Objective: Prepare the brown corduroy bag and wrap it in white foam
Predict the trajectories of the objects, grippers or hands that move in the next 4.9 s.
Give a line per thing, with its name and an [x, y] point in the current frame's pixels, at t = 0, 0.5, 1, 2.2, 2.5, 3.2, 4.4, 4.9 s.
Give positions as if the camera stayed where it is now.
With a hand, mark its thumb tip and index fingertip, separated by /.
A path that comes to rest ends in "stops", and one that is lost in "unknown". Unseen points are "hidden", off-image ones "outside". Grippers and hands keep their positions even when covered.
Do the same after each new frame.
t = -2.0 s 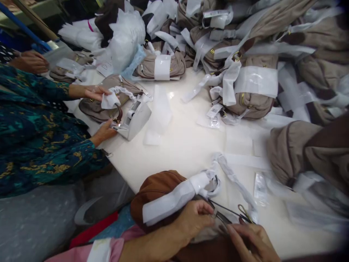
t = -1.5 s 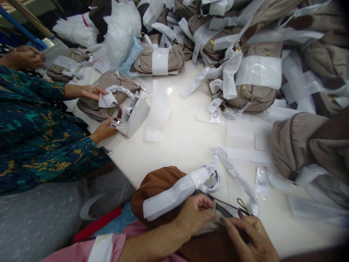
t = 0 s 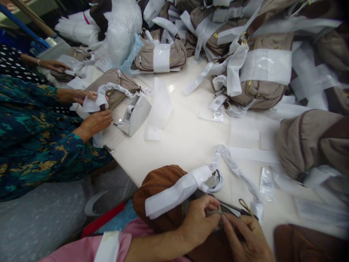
brown corduroy bag with foam-wrapped handle: [190, 215] [190, 216] [189, 218] [188, 217] [188, 218] [189, 219] [201, 222] [201, 231]
left hand: [219, 219]/[222, 210] [218, 217]/[220, 207] [216, 213]/[216, 208] [216, 219]/[219, 216] [218, 222]/[219, 222] [218, 221]/[220, 222] [180, 197]/[179, 200] [162, 212]/[165, 215]
right hand: [224, 226]/[223, 217] [225, 228]/[223, 217] [219, 224]/[220, 215] [222, 227]/[223, 224] [222, 230]/[221, 227] [228, 231]/[228, 227] [230, 248]/[228, 240] unknown

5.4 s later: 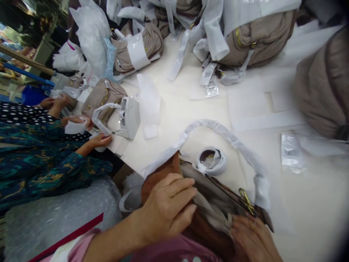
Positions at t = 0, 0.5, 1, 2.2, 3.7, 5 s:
brown corduroy bag with foam-wrapped handle: [202, 211] [188, 200] [186, 199] stops
left hand: [192, 209]/[201, 194] [221, 213]/[224, 208] [220, 211]/[220, 205] [220, 200]/[218, 201] [222, 196]/[225, 201] [222, 209]/[226, 201]
right hand: [235, 239]/[229, 233] [237, 224]/[234, 221] [227, 218]/[225, 211] [224, 216]/[221, 211] [224, 208]/[224, 206] [231, 215]/[231, 214]

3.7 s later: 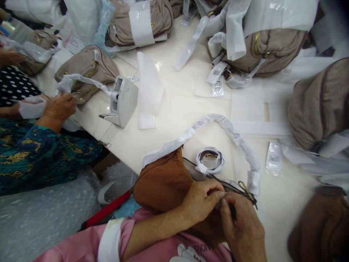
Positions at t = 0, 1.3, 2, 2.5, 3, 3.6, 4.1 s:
left hand: [223, 194]/[225, 197] [222, 205]/[226, 198] [222, 205]/[224, 207] [223, 206]/[223, 211] [218, 202]/[219, 207] [221, 201]/[221, 206] [222, 202]/[222, 206]
right hand: [225, 204]/[223, 203] [228, 211]/[226, 209] [225, 212]/[224, 210] [227, 210]/[224, 210] [226, 210]/[224, 207] stops

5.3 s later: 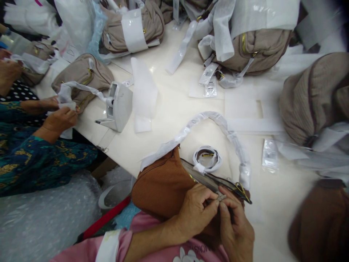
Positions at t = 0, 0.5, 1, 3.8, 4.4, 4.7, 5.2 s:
brown corduroy bag with foam-wrapped handle: [183, 194] [182, 195] [182, 193] [210, 190] [208, 187] [200, 187] [200, 189]
left hand: [217, 202]/[218, 207] [218, 201]/[221, 204] [217, 202]/[219, 206] [170, 170]/[174, 164] [177, 161]/[172, 168] [178, 162]/[173, 169] [171, 142]/[174, 140]

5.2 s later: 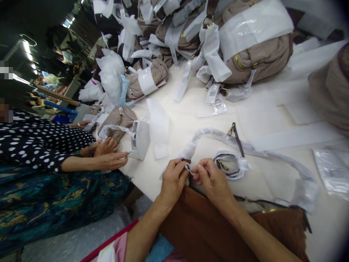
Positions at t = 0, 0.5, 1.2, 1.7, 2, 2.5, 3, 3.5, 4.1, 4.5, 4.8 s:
brown corduroy bag with foam-wrapped handle: [229, 229] [227, 219] [217, 211] [210, 210] [205, 208] [199, 209] [195, 210] [193, 211] stops
left hand: [186, 169]/[189, 166] [180, 167]/[180, 164] [181, 173]/[181, 168] [184, 176]/[183, 172] [186, 173]/[183, 171] [187, 174]/[182, 172] [186, 176]/[183, 173] [186, 177]/[183, 174] [186, 178]/[184, 175] [185, 179]/[185, 176] [185, 179]/[188, 177]
right hand: [199, 167]/[198, 169] [190, 167]/[190, 173] [187, 168]/[186, 172] [191, 170]/[190, 174] [191, 169]/[190, 173] [192, 172]/[193, 172] [192, 178]/[190, 177] [192, 179]/[191, 177] [193, 177]/[195, 177] [190, 179]/[191, 177] [192, 178]/[192, 176]

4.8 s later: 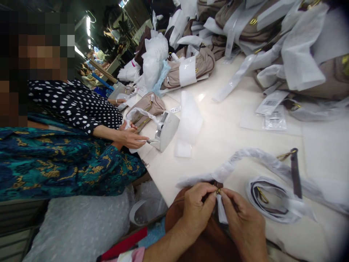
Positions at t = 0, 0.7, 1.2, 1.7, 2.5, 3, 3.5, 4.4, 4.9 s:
brown corduroy bag with foam-wrapped handle: [218, 239] [228, 240] [234, 242] [234, 241] [229, 236] [225, 229] [223, 231] [228, 233] [220, 230]
coiled shoulder strap in white wrap: [272, 199] [272, 199] [272, 199] [272, 199] [272, 199] [272, 199] [272, 199] [268, 194] [240, 187]
left hand: [215, 194]/[219, 193] [205, 186]/[209, 183] [219, 166]/[214, 164] [212, 166]/[209, 165] [226, 175]/[231, 177] [206, 164]/[207, 166] [215, 169]/[219, 167] [238, 191]/[245, 190] [234, 191]/[241, 192]
right hand: [224, 196]/[220, 192] [229, 196]/[224, 186] [304, 235]/[284, 210] [255, 197]/[250, 185] [227, 188]/[219, 185] [224, 177]/[217, 174] [234, 188]/[233, 192] [268, 196]/[269, 195] [241, 194]/[235, 187]

